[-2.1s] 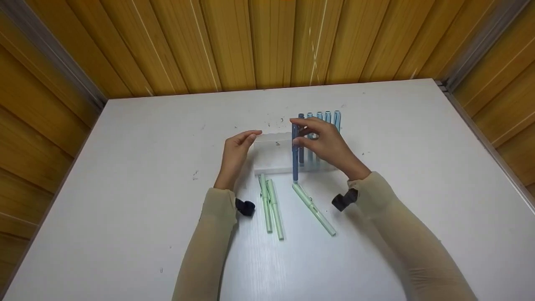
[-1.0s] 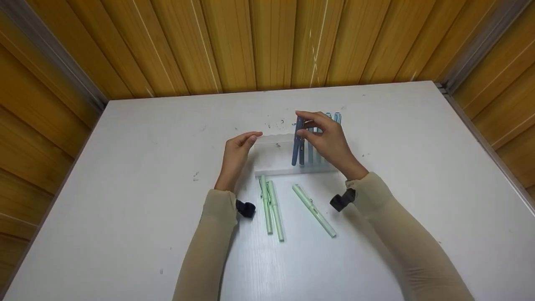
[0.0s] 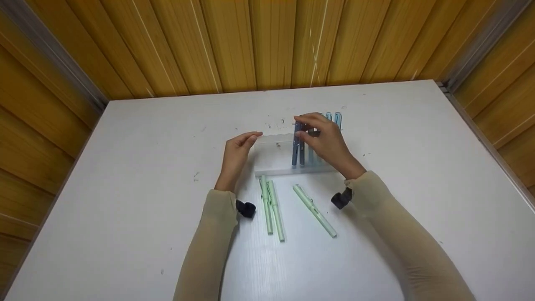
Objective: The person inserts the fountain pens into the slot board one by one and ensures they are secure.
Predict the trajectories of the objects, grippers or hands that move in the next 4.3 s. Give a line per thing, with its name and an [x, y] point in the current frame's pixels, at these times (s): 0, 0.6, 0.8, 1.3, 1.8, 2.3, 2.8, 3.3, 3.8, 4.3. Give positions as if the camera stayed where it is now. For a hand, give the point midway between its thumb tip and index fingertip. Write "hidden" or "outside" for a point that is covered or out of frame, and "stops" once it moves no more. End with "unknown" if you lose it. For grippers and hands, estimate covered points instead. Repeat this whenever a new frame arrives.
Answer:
right hand: [300, 129] [299, 128] [298, 128] [296, 127] [294, 126] [294, 124] [298, 122] [301, 131] [301, 163] [303, 184]

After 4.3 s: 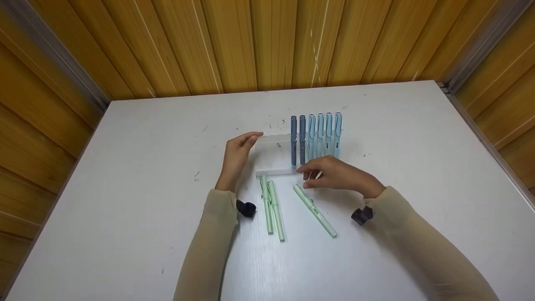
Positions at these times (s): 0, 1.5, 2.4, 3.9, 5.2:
light green fountain pen: [315, 211] [313, 212] [315, 213] [304, 190] [292, 148]
right hand: [304, 184] [302, 196] [299, 200] [294, 169] [297, 127]

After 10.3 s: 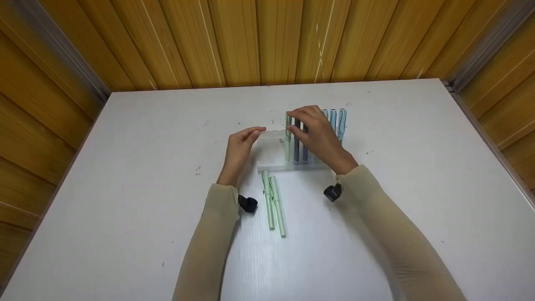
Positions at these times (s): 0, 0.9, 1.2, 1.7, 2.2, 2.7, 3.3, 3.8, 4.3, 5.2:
light green fountain pen: [278, 207] [278, 207] [278, 207] [279, 207] [279, 206] [285, 206] [289, 205] [289, 201] [288, 192] [286, 168]
right hand: [291, 123] [279, 169] [277, 177] [274, 185] [272, 188] [274, 189] [277, 189] [278, 184] [280, 172] [283, 148]

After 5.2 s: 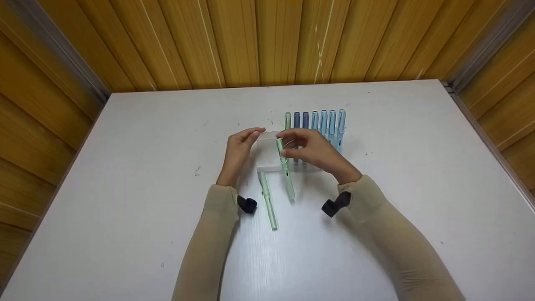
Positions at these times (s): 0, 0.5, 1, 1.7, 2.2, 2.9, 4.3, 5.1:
light green fountain pen: [285, 169] [284, 156] [284, 144] [283, 137] [282, 140] [280, 141] stops
right hand: [283, 148] [286, 135] [290, 124] [290, 119] [288, 123] [285, 126] [282, 123] [281, 122]

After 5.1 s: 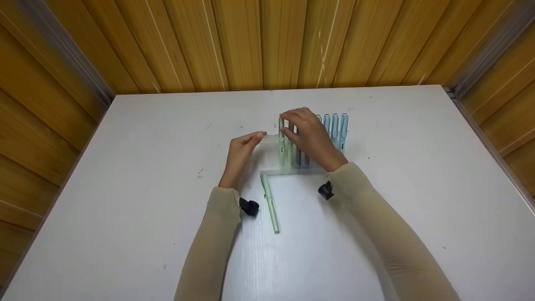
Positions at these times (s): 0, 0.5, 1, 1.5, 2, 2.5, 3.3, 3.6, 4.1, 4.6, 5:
light green fountain pen: [270, 203] [270, 203] [270, 203] [270, 203] [270, 203] [272, 204] [281, 206] [283, 206] [282, 199] [281, 185] [280, 170]
right hand: [284, 125] [282, 131] [275, 163] [271, 180] [269, 189] [266, 191] [270, 194] [270, 192] [271, 184] [273, 167] [277, 150]

